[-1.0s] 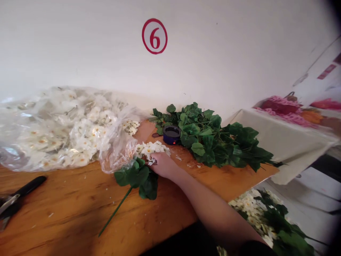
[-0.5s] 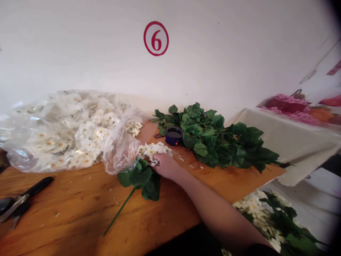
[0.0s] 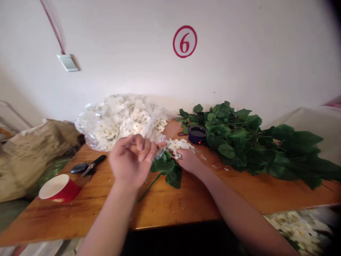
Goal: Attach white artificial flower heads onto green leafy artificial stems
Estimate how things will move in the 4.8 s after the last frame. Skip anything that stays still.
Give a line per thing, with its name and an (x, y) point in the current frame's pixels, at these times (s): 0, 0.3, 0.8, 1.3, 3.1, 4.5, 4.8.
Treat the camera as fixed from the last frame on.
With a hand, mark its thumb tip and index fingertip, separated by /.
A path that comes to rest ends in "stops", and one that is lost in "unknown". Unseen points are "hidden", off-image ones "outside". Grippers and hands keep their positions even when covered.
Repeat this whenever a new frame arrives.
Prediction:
leafy artificial stem with white flowers: (168, 164) (168, 164) (168, 164) (168, 162) (154, 139) (153, 135) (153, 130)
left hand: (136, 134)/(141, 146) (149, 137)/(150, 148) (148, 141)/(150, 152) (152, 140)/(154, 149) unknown
right hand: (174, 158)/(178, 160) (174, 159)/(177, 160) (174, 159)/(177, 161) (177, 152)/(182, 157) (162, 178)/(170, 181) (161, 178)/(166, 180) (162, 173)/(166, 177)

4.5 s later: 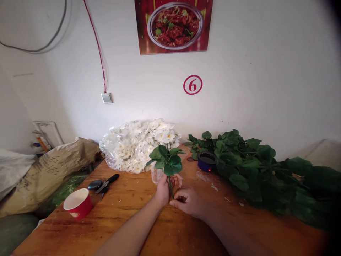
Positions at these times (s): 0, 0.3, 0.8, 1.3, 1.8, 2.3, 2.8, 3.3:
green leafy artificial stem: hidden hidden hidden hidden hidden (261, 192) (206, 183) (195, 190)
left hand: (169, 169)/(178, 181) (165, 168)/(176, 178) (171, 168)/(179, 179) (174, 170)/(181, 180) (182, 175)/(184, 184) (184, 178)/(187, 187) (193, 196)/(190, 174) (180, 175)/(181, 173)
right hand: (172, 203)/(177, 206) (173, 196)/(177, 201) outside/(337, 213) unknown

